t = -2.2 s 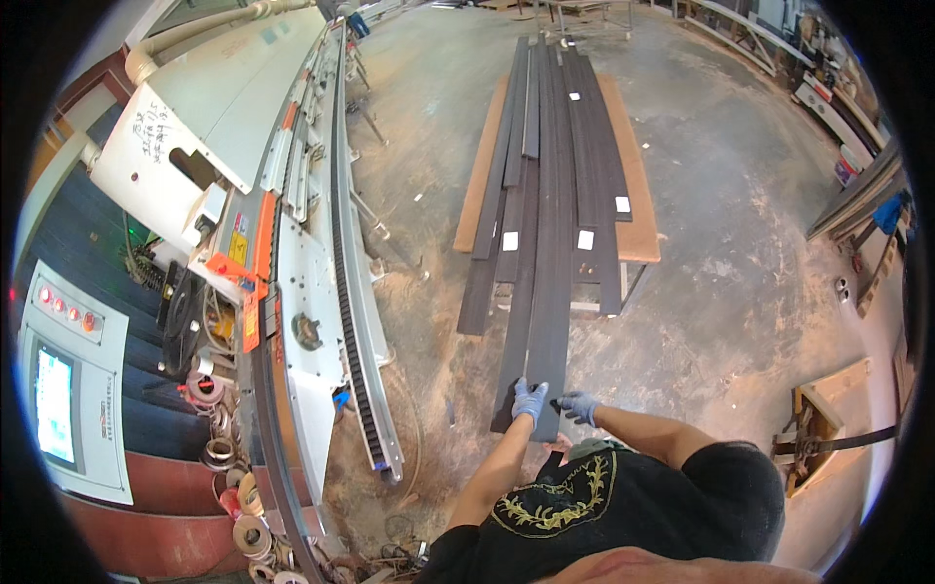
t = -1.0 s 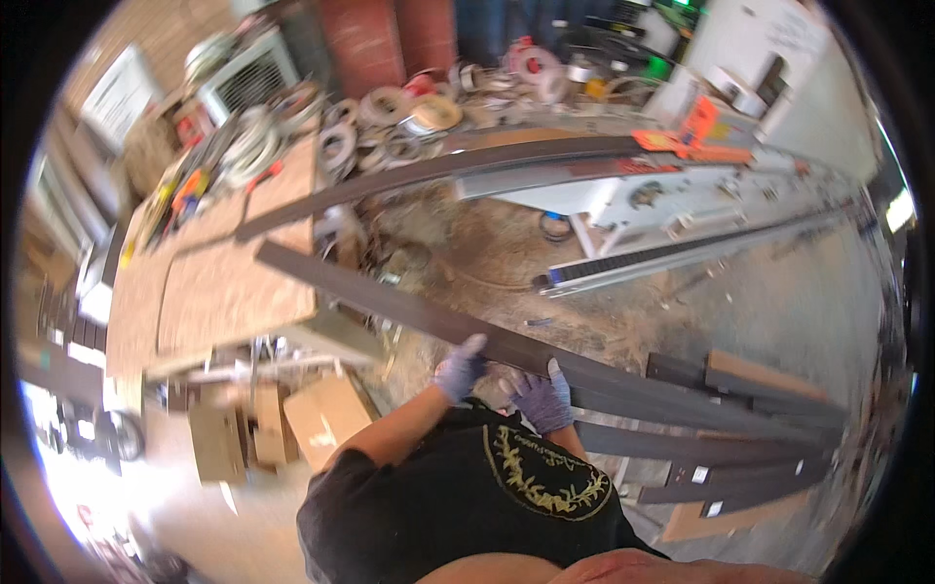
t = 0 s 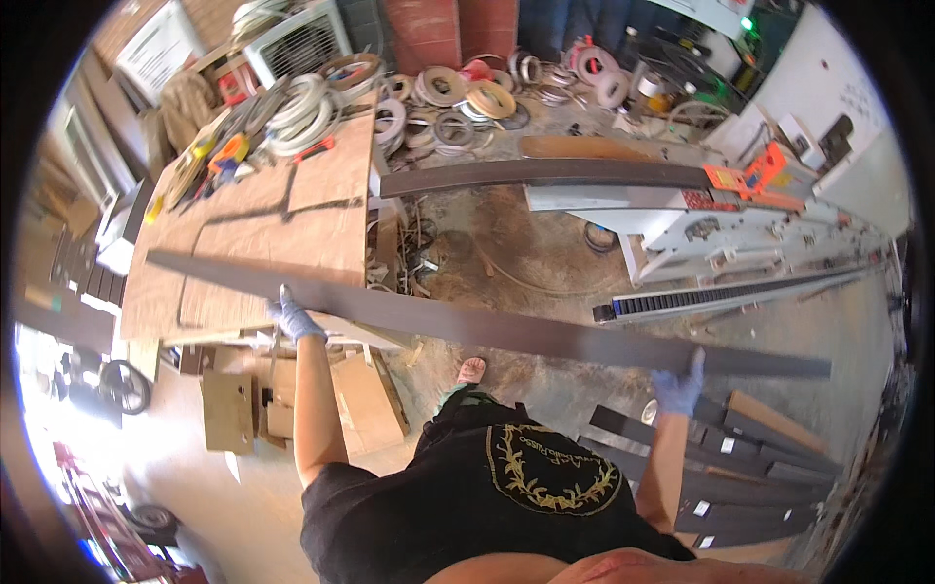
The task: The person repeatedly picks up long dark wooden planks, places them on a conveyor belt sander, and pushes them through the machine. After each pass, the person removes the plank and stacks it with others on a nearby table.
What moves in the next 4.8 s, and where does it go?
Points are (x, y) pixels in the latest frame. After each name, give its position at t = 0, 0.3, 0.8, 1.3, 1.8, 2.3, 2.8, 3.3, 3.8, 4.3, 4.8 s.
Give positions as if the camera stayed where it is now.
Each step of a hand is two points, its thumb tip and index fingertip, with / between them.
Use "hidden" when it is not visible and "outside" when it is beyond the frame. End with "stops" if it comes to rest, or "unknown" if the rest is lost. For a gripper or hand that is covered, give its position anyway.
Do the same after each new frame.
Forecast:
long dark wooden plank: (475, 326) (445, 248) (436, 211) (462, 212) (462, 211) (461, 211) (461, 210) (465, 210) (405, 212) (342, 197) (350, 197)
left hand: (284, 287)/(274, 289) (300, 256)/(271, 254) (336, 237)/(317, 220) (348, 233)/(329, 212) unknown
right hand: (699, 348)/(682, 337) (536, 237)/(514, 238) (474, 295)/(468, 300) (525, 395)/(527, 401) (515, 384)/(521, 387) (517, 383)/(527, 384) (513, 383)/(530, 382) (516, 382)/(525, 385) (529, 375)/(534, 377) (579, 280)/(592, 275) (583, 247)/(601, 241)

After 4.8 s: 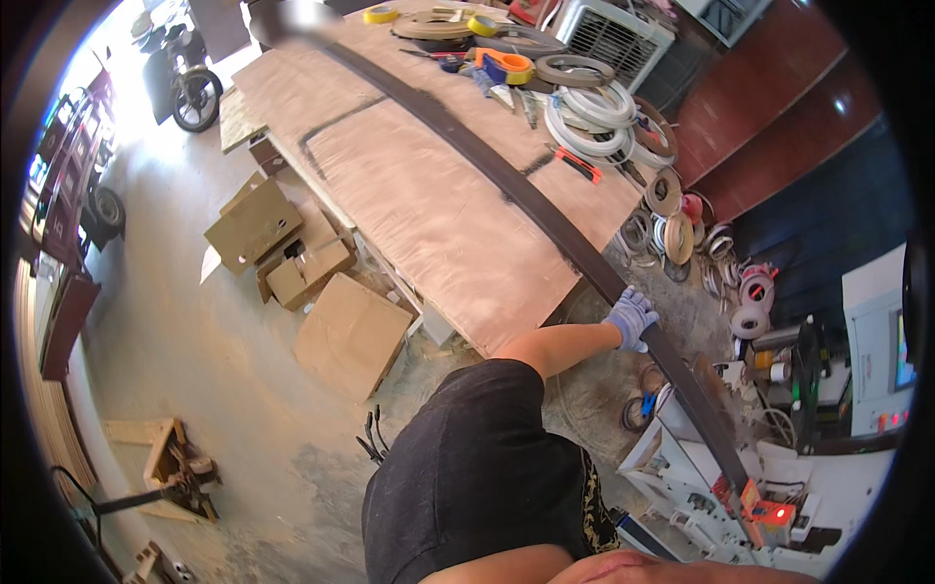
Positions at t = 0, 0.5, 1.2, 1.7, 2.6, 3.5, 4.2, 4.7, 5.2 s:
long dark wooden plank: (562, 234) (559, 213) (648, 334) (659, 345) (668, 360) (672, 364) (683, 378) (716, 451) (716, 451)
left hand: (641, 351)/(653, 317) (582, 274)/(583, 231) (564, 263)/(576, 227) (558, 259)/(577, 231) (564, 265)/(584, 238) (565, 266)/(583, 237) (577, 279)/(592, 250) (616, 382)/(642, 359) (539, 463)/(554, 459)
right hand: (649, 456)/(659, 461) (685, 409)/(700, 414) (664, 393)/(686, 404) unknown

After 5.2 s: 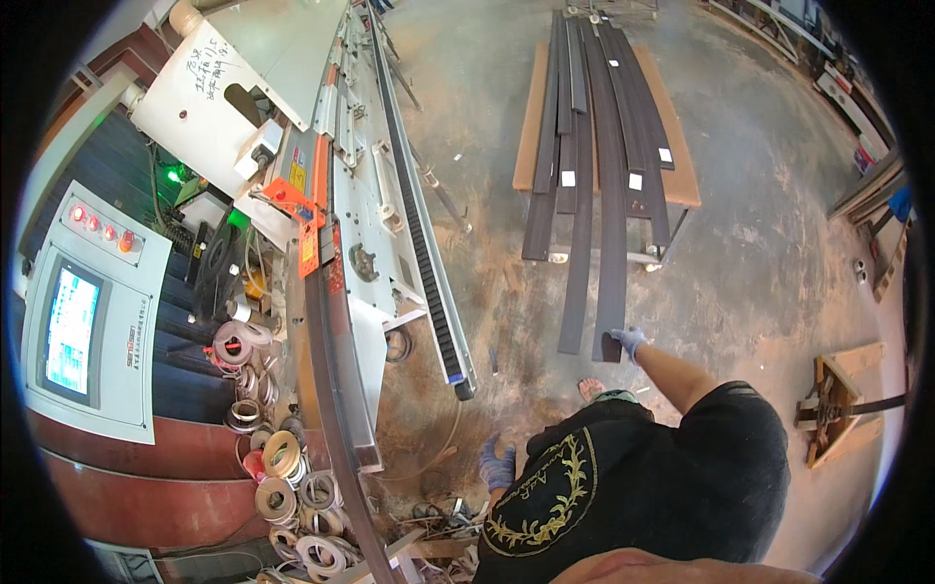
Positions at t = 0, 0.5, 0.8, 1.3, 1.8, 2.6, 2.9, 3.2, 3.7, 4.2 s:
wide dark wooden plank: (612, 190) (588, 158) (574, 183) (561, 230) (466, 425) (494, 542) (479, 565) outside (384, 557) (378, 550)
left hand: (512, 446)/(496, 436) (553, 394)/(553, 380) (502, 403)/(512, 388) (486, 443)/(492, 428) outside outside outside outside outside outside
right hand: (610, 328)/(625, 326) (562, 308)/(561, 321) (528, 358)/(532, 379) (512, 432)/(512, 444) (535, 252)/(527, 264) (529, 302)/(518, 321) (465, 266)/(454, 286) (420, 424)/(420, 428) (457, 547)/(460, 548) (546, 421)/(548, 411)

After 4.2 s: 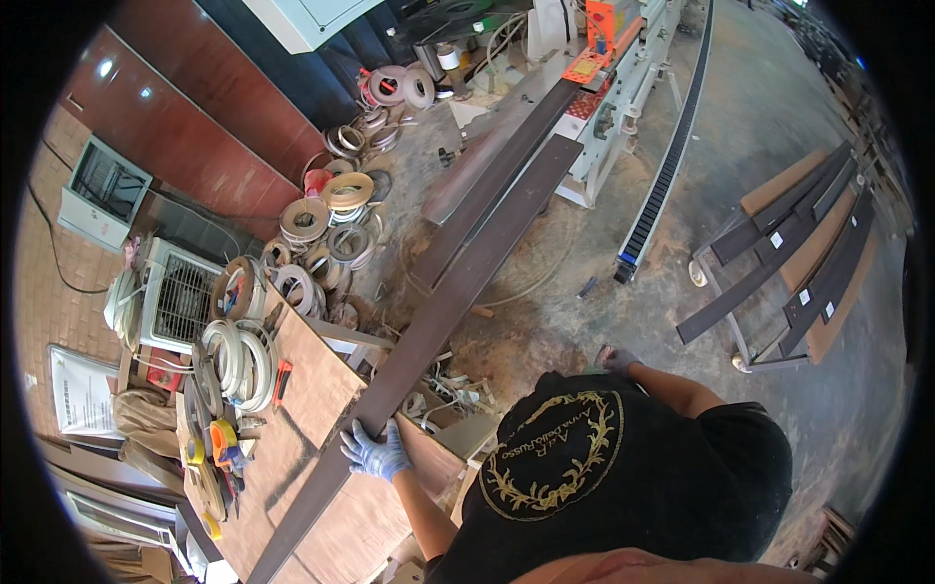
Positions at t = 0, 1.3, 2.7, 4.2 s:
wide dark wooden plank: (443, 314) hidden (444, 302) (444, 255)
right hand: (601, 366)/(606, 362) (601, 369)/(604, 363) (591, 371)/(594, 365) (509, 241)/(517, 207)

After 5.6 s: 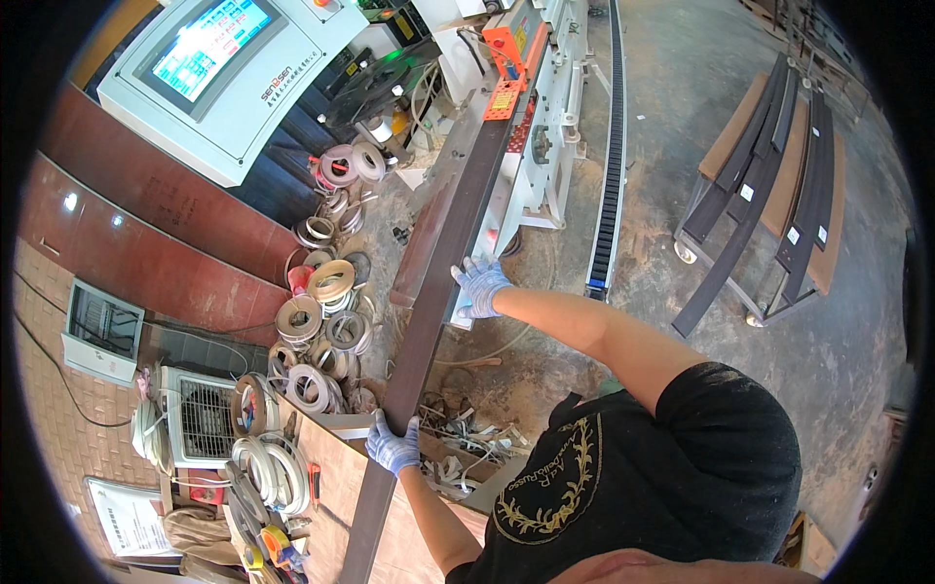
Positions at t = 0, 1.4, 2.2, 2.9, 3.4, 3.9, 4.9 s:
wide dark wooden plank: (427, 324) (426, 325) (424, 326) (429, 323) (461, 191) stops
left hand: (417, 422)/(379, 412) (417, 423)/(379, 412) (417, 423)/(379, 413) (426, 407)/(386, 398) (503, 371)/(476, 349) (588, 402)/(582, 385) (609, 400)/(593, 390)

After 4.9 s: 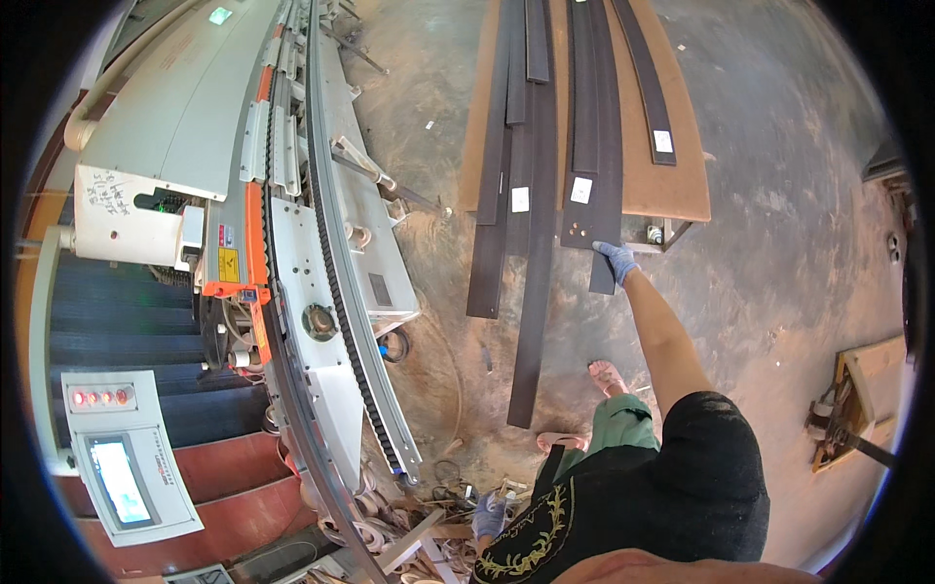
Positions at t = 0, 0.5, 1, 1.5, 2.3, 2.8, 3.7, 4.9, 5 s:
dark plank with white end label: (644, 70) (644, 70) (642, 83) (627, 188) (489, 499) (418, 577) (370, 581) stops
left hand: (503, 500)/(492, 492) (520, 490)/(510, 484) (531, 464)/(521, 455) (555, 441)/(546, 428) (445, 564)/(448, 548) (454, 580)/(453, 568) outside stops
right hand: (594, 241)/(597, 240) (642, 208)/(656, 191) (659, 222)/(674, 212) (609, 302)/(610, 301) (583, 253)/(573, 267) (432, 491)/(435, 498) (424, 541)/(431, 535) (529, 456)/(532, 444) (529, 456)/(532, 444)

